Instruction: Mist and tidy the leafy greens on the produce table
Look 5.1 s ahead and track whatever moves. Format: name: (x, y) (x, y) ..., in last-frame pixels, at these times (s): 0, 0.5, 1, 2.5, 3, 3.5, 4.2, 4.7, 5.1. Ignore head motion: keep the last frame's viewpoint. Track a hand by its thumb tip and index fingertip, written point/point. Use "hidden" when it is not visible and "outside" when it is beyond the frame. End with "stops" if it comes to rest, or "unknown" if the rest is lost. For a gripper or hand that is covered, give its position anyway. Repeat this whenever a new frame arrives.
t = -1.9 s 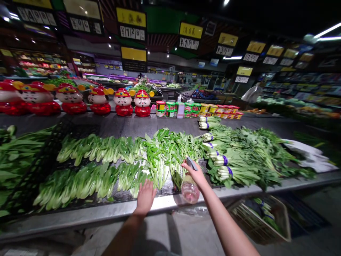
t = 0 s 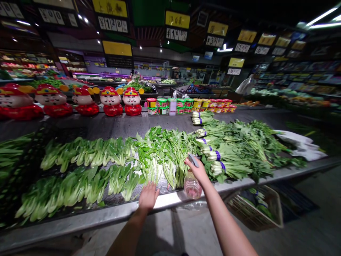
clear pink spray bottle with grey trigger: (192, 181) (185, 180) (193, 183) (197, 179) (197, 179) (206, 176) (210, 177) (210, 177) (209, 187)
left hand: (158, 189)/(156, 184) (157, 189)/(156, 184) (158, 189)/(156, 185) (166, 189)/(164, 186) stops
right hand: (186, 159)/(185, 157) (179, 156)/(178, 157) (188, 160)/(188, 160) (188, 156)/(187, 156) (191, 156)/(190, 159) (201, 154)/(200, 157) (205, 154)/(205, 159) (205, 155)/(205, 159) (204, 163)/(203, 165)

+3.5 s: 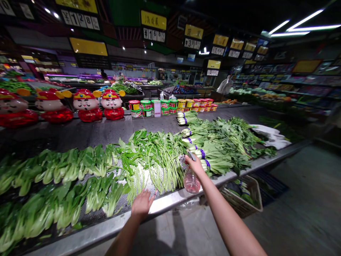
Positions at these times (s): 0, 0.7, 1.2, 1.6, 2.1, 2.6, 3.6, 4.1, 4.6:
clear pink spray bottle with grey trigger: (191, 177) (195, 177) (195, 177) (194, 187) (193, 202) (196, 207) (198, 220) (197, 221) (189, 202)
right hand: (185, 155)/(185, 157) (189, 155)/(190, 159) (189, 155)/(190, 159) (188, 163)/(188, 166) (186, 175)/(186, 179) (188, 180)/(188, 181) (188, 188)/(189, 191) (187, 189)/(187, 192) (180, 177)/(180, 175)

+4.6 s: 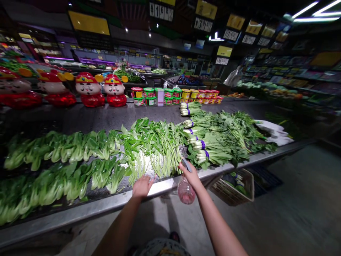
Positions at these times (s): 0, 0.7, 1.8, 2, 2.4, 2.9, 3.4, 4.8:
clear pink spray bottle with grey trigger: (186, 186) (186, 176) (190, 173) (197, 179) (200, 185) (200, 190) (192, 182) (170, 163)
right hand: (180, 164)/(179, 163) (177, 157)/(176, 156) (177, 157)/(175, 157) (181, 164)/(180, 165) (183, 172)/(181, 172) (182, 176)/(180, 177) (177, 167)/(176, 168) (161, 143)/(160, 144)

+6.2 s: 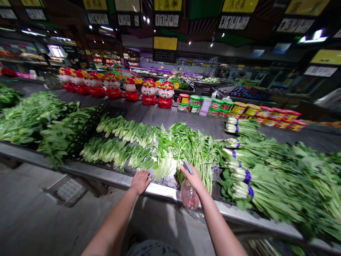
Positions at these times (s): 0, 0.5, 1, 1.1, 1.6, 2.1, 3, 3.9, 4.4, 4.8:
clear pink spray bottle with grey trigger: (189, 191) (188, 203) (184, 212) (183, 214) (190, 205) (195, 203) (209, 207) (205, 189) (193, 177) (190, 176)
right hand: (181, 166)/(180, 169) (177, 175)/(179, 180) (170, 184)/(172, 190) (169, 186)/(173, 194) (181, 178)/(182, 181) (188, 175)/(190, 180) (206, 179)/(204, 179) (204, 165)/(203, 163) (190, 153)/(189, 153) (183, 152)/(183, 155)

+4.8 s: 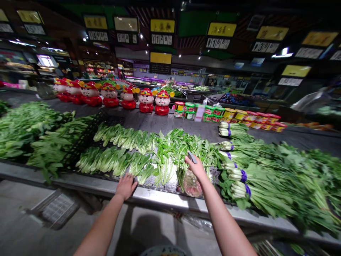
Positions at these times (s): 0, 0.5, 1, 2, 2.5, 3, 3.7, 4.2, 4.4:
clear pink spray bottle with grey trigger: (192, 179) (179, 180) (173, 182) (167, 187) (165, 198) (175, 203) (174, 208) (171, 200) (166, 195)
right hand: (185, 156)/(184, 159) (171, 155)/(172, 161) (166, 157)/(166, 164) (157, 162)/(157, 168) (154, 172)/(156, 180) (164, 175)/(166, 185) (159, 183)/(161, 192) (157, 177)/(158, 185) (153, 173)/(154, 180)

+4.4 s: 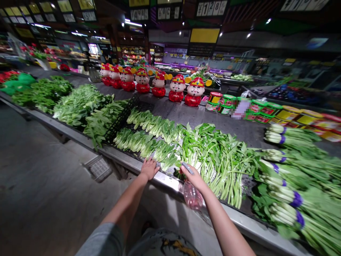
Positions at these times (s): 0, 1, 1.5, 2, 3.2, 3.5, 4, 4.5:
clear pink spray bottle with grey trigger: (192, 191) (173, 170) (172, 168) (173, 160) (170, 166) (165, 168) (159, 172) (152, 170)
left hand: (159, 166)/(157, 162) (149, 160)/(150, 155) (149, 161)/(150, 155) (149, 161)/(150, 155) (148, 161)/(149, 156) (140, 155)/(140, 150) (137, 156)/(137, 151) (137, 156)/(137, 151)
right hand: (181, 166)/(180, 171) (170, 148)/(170, 152) (171, 145)/(172, 152) (171, 137)/(171, 144) (167, 143)/(167, 148) (161, 144)/(160, 150) (155, 148)/(155, 151) (147, 149)/(148, 155)

